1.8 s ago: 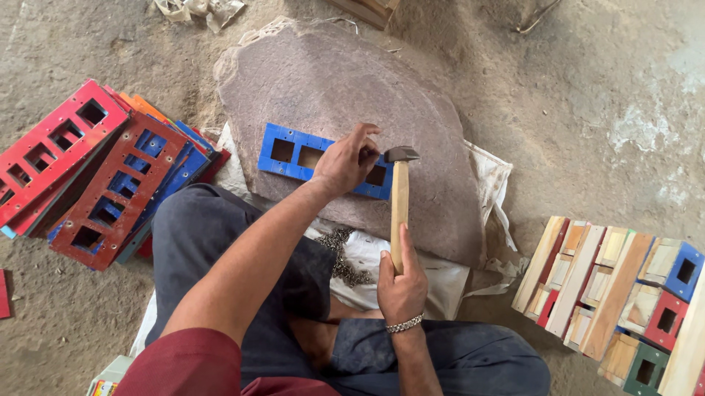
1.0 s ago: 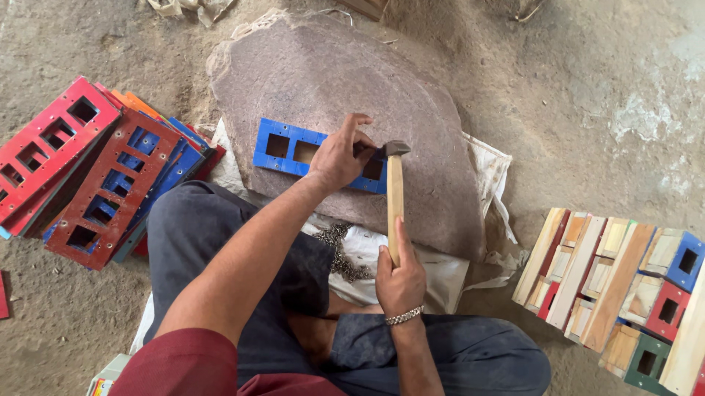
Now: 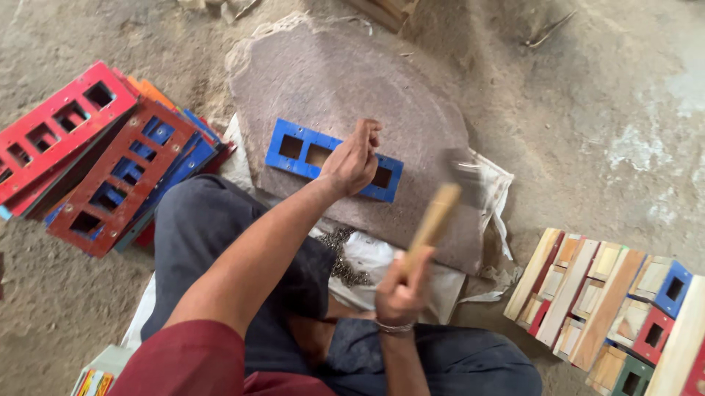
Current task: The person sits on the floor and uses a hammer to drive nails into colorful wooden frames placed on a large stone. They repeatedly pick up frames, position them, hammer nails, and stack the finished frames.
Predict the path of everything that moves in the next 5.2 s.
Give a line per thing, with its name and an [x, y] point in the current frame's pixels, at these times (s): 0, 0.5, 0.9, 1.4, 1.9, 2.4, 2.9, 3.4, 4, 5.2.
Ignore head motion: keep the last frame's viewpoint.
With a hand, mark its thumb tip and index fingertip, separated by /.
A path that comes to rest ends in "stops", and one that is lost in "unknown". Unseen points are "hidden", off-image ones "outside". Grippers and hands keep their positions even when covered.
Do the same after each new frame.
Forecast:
wooden-handled hammer: [438, 211] [404, 197] [403, 205] [421, 254] [418, 255] [414, 253] [389, 231] [313, 194] [304, 177] [440, 149]
blue-topped wooden frame: [334, 161] [333, 161] [334, 163] [333, 167] [333, 167] [328, 165] [319, 163] stops
left hand: [369, 154]/[377, 126] [370, 153]/[377, 127] [369, 155]/[376, 128] [345, 281]/[356, 265] [351, 277]/[352, 276] [284, 131]/[290, 125] [285, 139]/[292, 130] [284, 139]/[290, 134] [281, 137]/[273, 96] [274, 132]/[256, 94]
right hand: [402, 253]/[437, 242] [380, 255]/[404, 229] [380, 260]/[404, 234] [401, 276]/[406, 264] [399, 279]/[404, 267] [394, 275]/[403, 261] [352, 278]/[393, 249] [304, 252]/[326, 214] [302, 232]/[317, 192] [336, 247]/[404, 225]

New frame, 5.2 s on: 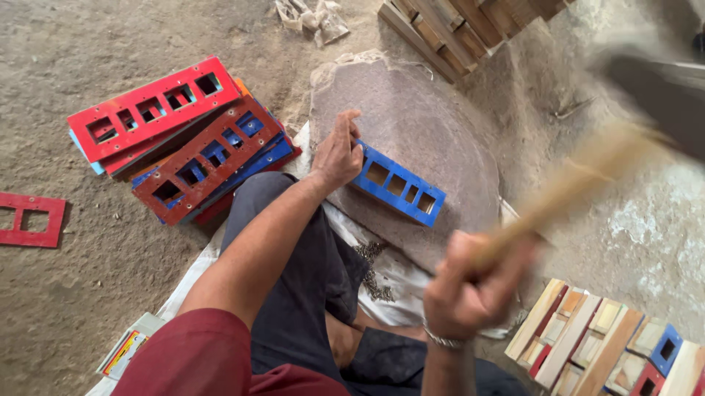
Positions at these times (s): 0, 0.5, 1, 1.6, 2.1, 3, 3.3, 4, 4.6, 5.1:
wooden-handled hammer: [573, 181] [400, 194] [387, 188] [407, 199] [389, 190] [470, 294] [495, 274] [466, 274] [453, 269] [454, 273]
blue-topped wooden frame: [386, 179] [386, 179] [386, 180] [384, 178] [385, 180] [554, 271] outside outside outside outside
left hand: [358, 146]/[355, 112] [362, 150]/[362, 116] [364, 150]/[362, 117] [351, 142]/[350, 120] [351, 144]/[350, 125] [506, 281]/[511, 250] outside/[682, 361] outside [638, 232]/[684, 222] outside
right hand: [460, 242]/[529, 232] [379, 242]/[406, 214] [372, 233]/[394, 203] [386, 224]/[399, 212] [374, 236]/[394, 208] [454, 307]/[470, 293] [459, 308]/[472, 292] [466, 327]/[477, 316] [434, 280]/[444, 270] unknown

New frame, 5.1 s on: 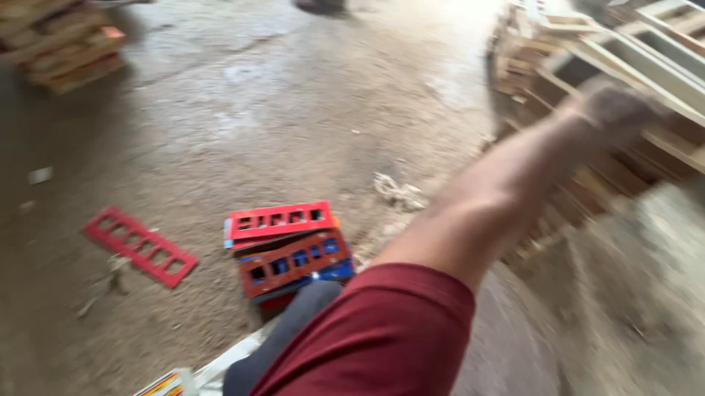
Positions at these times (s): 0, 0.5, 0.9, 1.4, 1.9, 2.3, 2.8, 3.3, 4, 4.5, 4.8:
wooden-handled hammer: outside outside outside outside outside outside outside [443, 389] outside outside outside
open wooden box frame: [628, 93] [449, 335] [425, 339] [431, 323] [432, 323] [429, 326] [476, 364] [475, 361] [435, 331] stops
dark red cutout plate: [294, 262] [294, 262] [294, 262] [294, 262] [294, 262] [294, 262] [294, 262] [294, 262] [296, 258] [388, 266] [437, 335]
left hand: [639, 127]/[665, 117] [457, 358]/[482, 358] [436, 332]/[434, 315] [417, 332]/[443, 322] [419, 334]/[444, 326] [398, 326]/[420, 306] [420, 347]/[427, 329] [420, 346]/[424, 331] [304, 278]/[294, 268] [379, 294]/[376, 287] [439, 360]/[436, 337]

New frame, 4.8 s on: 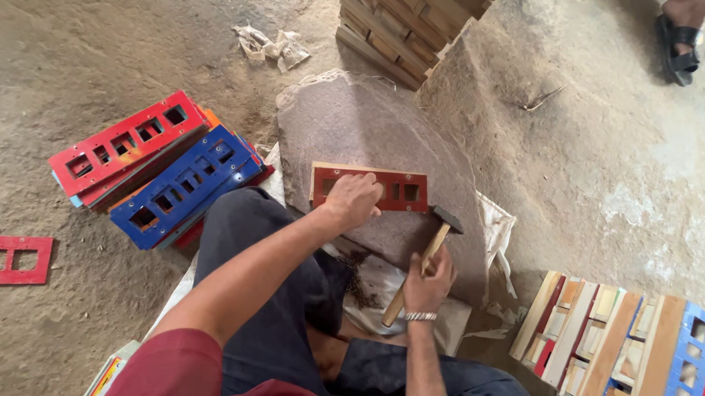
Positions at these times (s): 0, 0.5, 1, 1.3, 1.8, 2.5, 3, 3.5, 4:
wooden-handled hammer: [427, 260] [417, 254] [417, 254] [417, 254] [417, 254] [417, 254] [437, 269] [446, 267] [454, 261]
open wooden box frame: [369, 187] [350, 185] [346, 188] [363, 183] stops
dark red cutout plate: [370, 190] [351, 186] [346, 187] [363, 181] stops
left hand: [380, 215]/[371, 195] [328, 190]/[301, 150] [294, 183]/[310, 147] [314, 177]/[324, 132] [329, 191]/[312, 155] [355, 254]/[353, 239] [364, 298]/[367, 294] [387, 264]/[387, 261] [402, 228]/[409, 220]
right hand: [413, 255]/[442, 245] [372, 216]/[417, 196] [385, 218]/[401, 167] [396, 212]/[416, 159] [381, 213]/[422, 183] [398, 277]/[440, 263] [410, 286]/[418, 281] [415, 283]/[418, 279] [420, 278]/[421, 276]

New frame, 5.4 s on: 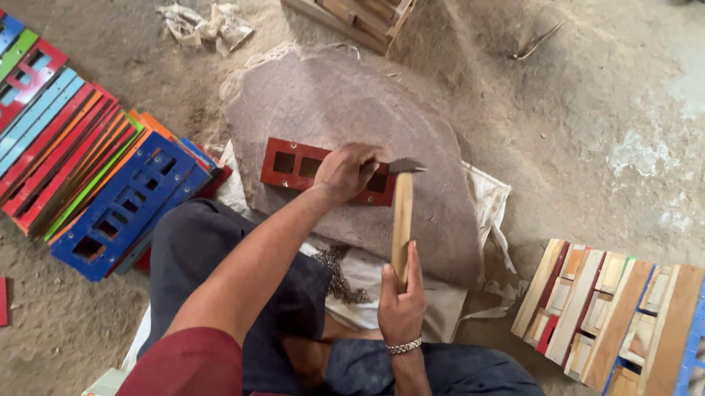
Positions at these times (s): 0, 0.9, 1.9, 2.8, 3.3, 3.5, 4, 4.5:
wooden-handled hammer: [402, 218] [389, 214] [502, 195] [425, 207] [420, 237] [413, 257] [425, 276] [431, 282]
open wooden box frame: [328, 175] [325, 173] [326, 174] [323, 174] [324, 174] [319, 179] [348, 188] [363, 190]
dark red cutout plate: [328, 172] [325, 170] [326, 171] [322, 171] [324, 171] [319, 175] [348, 184] [363, 185]
left hand: [374, 165]/[382, 149] [371, 166]/[372, 132] [360, 164]/[362, 130] [353, 162]/[355, 138] [357, 162]/[357, 141] [340, 159]/[339, 126] [290, 194]/[312, 139] [349, 311]/[359, 295]
right hand: [387, 266]/[413, 243] [381, 260]/[406, 236] [438, 280]/[449, 262] [395, 262]/[413, 255] [396, 278]/[418, 269] [396, 285]/[396, 278] [419, 283]/[410, 274] [421, 287]/[412, 275]

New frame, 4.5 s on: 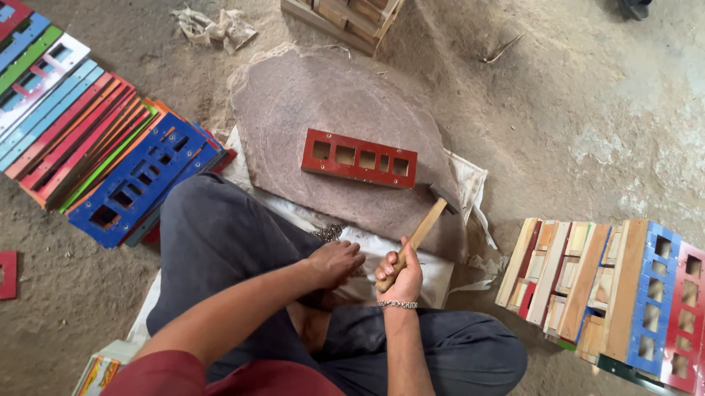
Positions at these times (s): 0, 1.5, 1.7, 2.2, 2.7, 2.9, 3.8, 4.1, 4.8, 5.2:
wooden-handled hammer: [421, 233] [415, 233] [413, 232] [383, 206] [345, 174] [341, 167] [345, 163] [341, 167] [340, 161] [342, 172]
left hand: [348, 274]/[356, 260] [313, 128]/[317, 125] [319, 130]/[322, 129] [320, 132]/[322, 131] [320, 135]/[324, 128] [319, 129]/[320, 108] [319, 132]/[310, 94] [317, 133]/[308, 92] [300, 126]/[296, 101] [303, 128]/[296, 103]
right hand: [412, 246]/[404, 238] [408, 243]/[399, 239] [406, 242]/[398, 237] [362, 242]/[368, 236] [338, 218]/[360, 195] [335, 209]/[354, 183] [335, 206]/[355, 181] [335, 208]/[356, 183] [335, 195]/[357, 182] [335, 213]/[357, 198]

